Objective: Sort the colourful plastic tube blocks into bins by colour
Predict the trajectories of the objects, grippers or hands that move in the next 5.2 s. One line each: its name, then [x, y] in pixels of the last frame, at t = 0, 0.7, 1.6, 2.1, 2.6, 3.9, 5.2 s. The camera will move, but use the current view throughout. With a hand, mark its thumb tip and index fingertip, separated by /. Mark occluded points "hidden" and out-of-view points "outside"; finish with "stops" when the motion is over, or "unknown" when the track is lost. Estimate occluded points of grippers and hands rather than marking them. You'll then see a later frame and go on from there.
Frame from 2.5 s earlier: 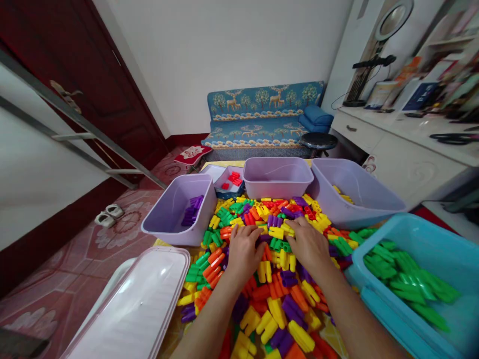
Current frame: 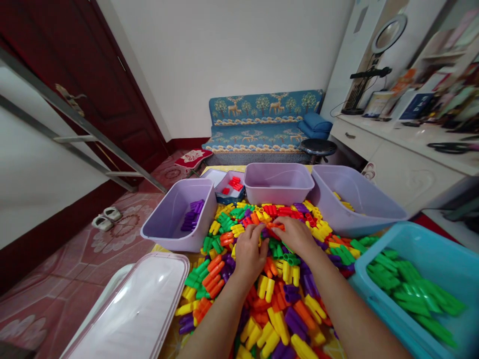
orange tube block: [275, 228] [261, 228] [260, 227] [264, 230] [267, 230] [274, 214] hidden
left hand: [266, 239]/[266, 225] [260, 234]/[260, 220] [257, 229]/[260, 229] [259, 229]/[264, 230] [261, 232]/[262, 226] [267, 240]/[271, 233] [243, 215]/[241, 208]
right hand: [273, 227]/[273, 224] [269, 233]/[267, 223] [269, 237]/[264, 224] [265, 238]/[263, 222] [267, 236]/[265, 225] [271, 218]/[270, 210] [271, 234]/[265, 230]

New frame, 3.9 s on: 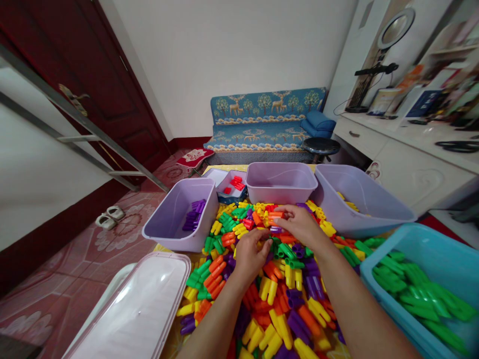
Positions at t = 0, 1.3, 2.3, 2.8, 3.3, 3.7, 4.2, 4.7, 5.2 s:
yellow tube block: hidden hidden hidden hidden [295, 231] [295, 231] [295, 231] [298, 232] [321, 212]
left hand: [270, 241]/[273, 234] [245, 215]/[243, 208] [264, 241]/[267, 224] [263, 242]/[267, 225] [263, 242]/[267, 226] [263, 242]/[267, 226] [263, 242]/[267, 226] [264, 243]/[266, 228] [263, 244]/[267, 233]
right hand: [274, 218]/[273, 210] [274, 235]/[268, 230] [288, 232]/[280, 226] [301, 240]/[300, 226] [295, 246]/[292, 234] [303, 243]/[303, 239] [387, 247]/[360, 231] [295, 236]/[292, 228] [319, 217]/[318, 221]

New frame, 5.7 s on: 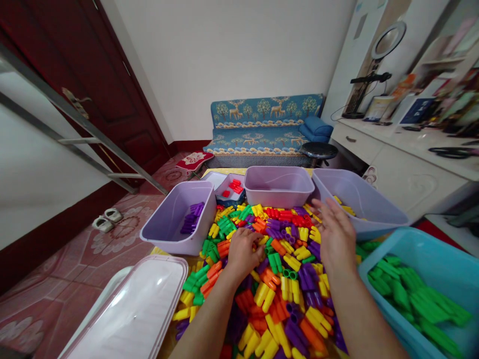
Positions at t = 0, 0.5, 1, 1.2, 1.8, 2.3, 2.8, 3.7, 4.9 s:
purple tube block: hidden [261, 235] [240, 219] [203, 208] hidden hidden hidden hidden hidden
orange tube block: hidden hidden [257, 224] [257, 224] [257, 224] [259, 228] [270, 236] [277, 231] [267, 234]
left hand: [262, 246]/[264, 239] [261, 246]/[260, 220] [243, 221]/[237, 210] [210, 213]/[207, 204] [255, 234]/[263, 217] [262, 232]/[262, 222] [267, 234]/[267, 223] [262, 236]/[265, 220] [263, 242]/[268, 223]
right hand: [322, 209]/[326, 199] [277, 241]/[264, 225] [277, 241]/[269, 230] [277, 240]/[268, 230] [276, 240]/[268, 234] [275, 239]/[271, 233] [271, 239]/[269, 233] [280, 237]/[283, 233] [272, 233]/[270, 230]

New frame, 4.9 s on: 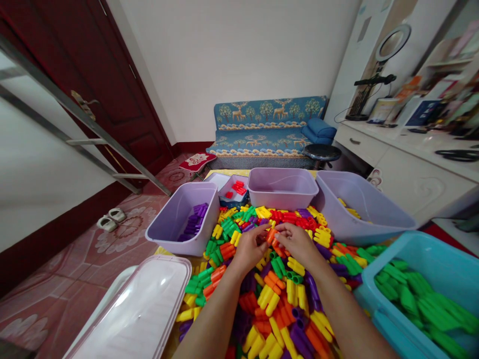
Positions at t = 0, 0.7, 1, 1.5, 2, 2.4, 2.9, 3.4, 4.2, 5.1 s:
orange tube block: [272, 236] [273, 239] [278, 183] [260, 189] stops
red tube block: hidden hidden hidden hidden [276, 222] [275, 219] [275, 221] [264, 227] [240, 187] [240, 187]
left hand: [268, 244]/[272, 225] [265, 229]/[266, 244] [268, 236]/[272, 236] [267, 237]/[272, 236] [266, 237]/[269, 233] [266, 236]/[268, 233] [266, 237]/[267, 228] [264, 228]/[263, 223] [251, 218]/[252, 210] [264, 241]/[261, 218]
right hand: [277, 236]/[274, 232] [274, 233]/[278, 243] [298, 203]/[296, 197] [283, 221]/[277, 211] [278, 228]/[274, 225] [279, 226]/[272, 211] [276, 224]/[271, 216] [272, 234]/[272, 223] [275, 236]/[273, 230] [270, 232]/[262, 220]

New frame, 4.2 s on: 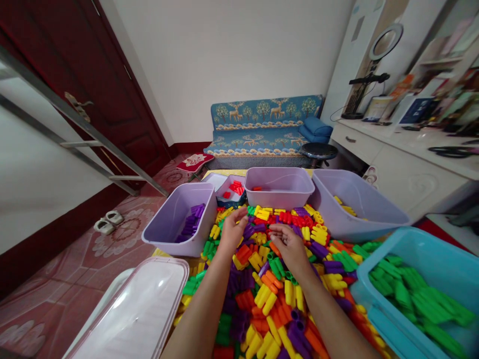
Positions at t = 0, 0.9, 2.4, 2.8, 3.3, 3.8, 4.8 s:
yellow tube block: [263, 213] [263, 223] [338, 204] hidden hidden hidden hidden
purple tube block: hidden hidden [286, 240] [286, 240] [274, 233] [241, 215] hidden
left hand: [248, 217]/[249, 209] [262, 240]/[258, 218] [274, 246]/[268, 232] [274, 246]/[268, 233] [272, 244]/[267, 224] [244, 218]/[244, 215] [233, 233]/[232, 218]
right hand: [272, 235]/[270, 229] [267, 231]/[259, 219] [331, 209]/[337, 211] [315, 219]/[315, 209] [284, 240]/[280, 228] [272, 239]/[269, 231] [272, 240]/[268, 238]

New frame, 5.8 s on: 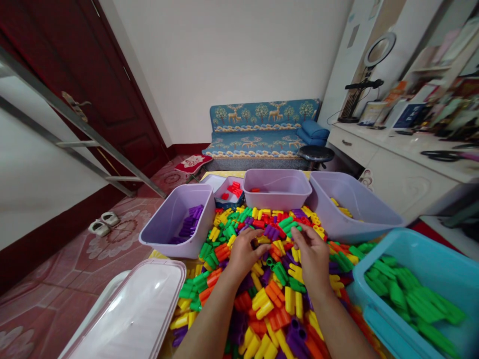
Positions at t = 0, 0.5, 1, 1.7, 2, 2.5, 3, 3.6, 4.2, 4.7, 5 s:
green tube block: [289, 225] [391, 250] hidden hidden hidden hidden hidden hidden hidden hidden hidden
green tube block: hidden hidden hidden hidden [266, 256] [266, 238] [278, 234] [267, 237] [362, 231] hidden hidden
left hand: [271, 246]/[266, 232] [269, 245]/[265, 234] [262, 241]/[263, 228] [259, 239]/[263, 234] [252, 230]/[259, 231] [268, 246]/[266, 231] [264, 241]/[265, 235] [265, 241]/[264, 232] [263, 239]/[265, 235] [264, 242]/[266, 234] [266, 243]/[266, 233]
right hand: [294, 228]/[294, 226] [364, 235]/[358, 228] [269, 242]/[264, 229] [276, 279]/[272, 248] [264, 255]/[259, 232] [273, 233]/[273, 226] [279, 238]/[278, 233] [268, 243]/[266, 233] [350, 237]/[347, 232] [277, 248]/[274, 234] [265, 246]/[267, 235]

